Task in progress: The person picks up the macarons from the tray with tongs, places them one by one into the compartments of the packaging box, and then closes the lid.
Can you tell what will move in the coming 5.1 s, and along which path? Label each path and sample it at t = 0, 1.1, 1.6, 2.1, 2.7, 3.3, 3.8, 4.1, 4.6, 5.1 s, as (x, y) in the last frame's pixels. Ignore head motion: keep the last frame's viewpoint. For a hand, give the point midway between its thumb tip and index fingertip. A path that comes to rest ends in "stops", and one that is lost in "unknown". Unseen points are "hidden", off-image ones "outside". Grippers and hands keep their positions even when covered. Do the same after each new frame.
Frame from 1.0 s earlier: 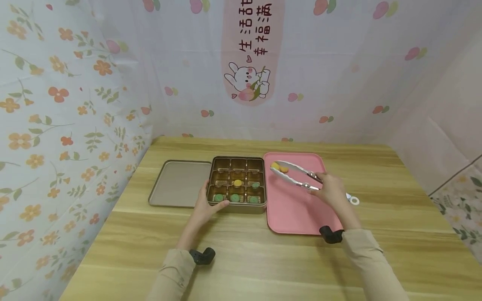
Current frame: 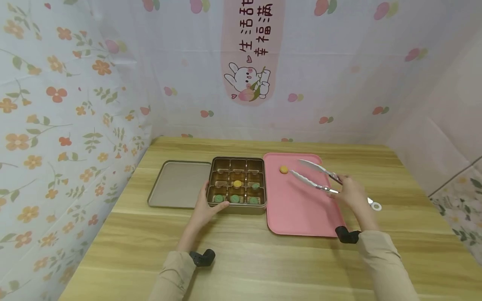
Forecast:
metal tongs with white tips: (328, 182) (343, 171) (341, 172) (322, 173) (287, 177) (261, 178) (256, 177) (265, 174) (312, 178) (314, 183)
yellow macaron: hidden (317, 157) (313, 157) (291, 158) (253, 168) (228, 173) (219, 184) stops
right hand: (335, 185) (349, 177) (346, 175) (329, 176) (294, 181) (269, 182) (262, 179) (274, 177) (317, 180) (320, 189)

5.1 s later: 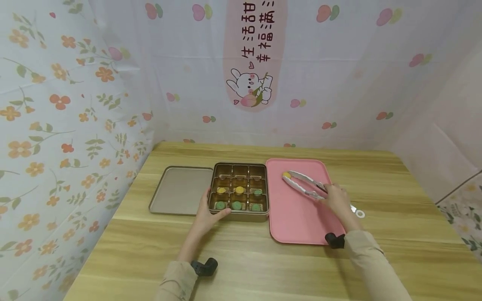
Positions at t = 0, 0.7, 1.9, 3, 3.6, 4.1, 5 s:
metal tongs with white tips: (317, 190) (299, 181) (320, 177) hidden (360, 199) stops
yellow macaron: (286, 176) (264, 167) (256, 177) stops
left hand: (221, 198) (221, 198) (221, 198) (221, 197) (206, 197) (178, 192) (154, 191)
right hand: (324, 195) (304, 184) (325, 178) unknown

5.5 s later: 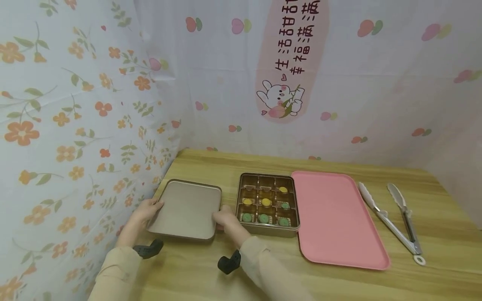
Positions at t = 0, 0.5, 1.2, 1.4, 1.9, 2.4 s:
square metal box lid: (187, 209) (202, 199) (260, 180) (263, 171) (279, 169) (278, 180)
left hand: (164, 204) (179, 198) (231, 181) (235, 173) (248, 172) (246, 175)
right hand: (216, 215) (234, 199) (295, 183) (306, 183) (316, 171) (312, 184)

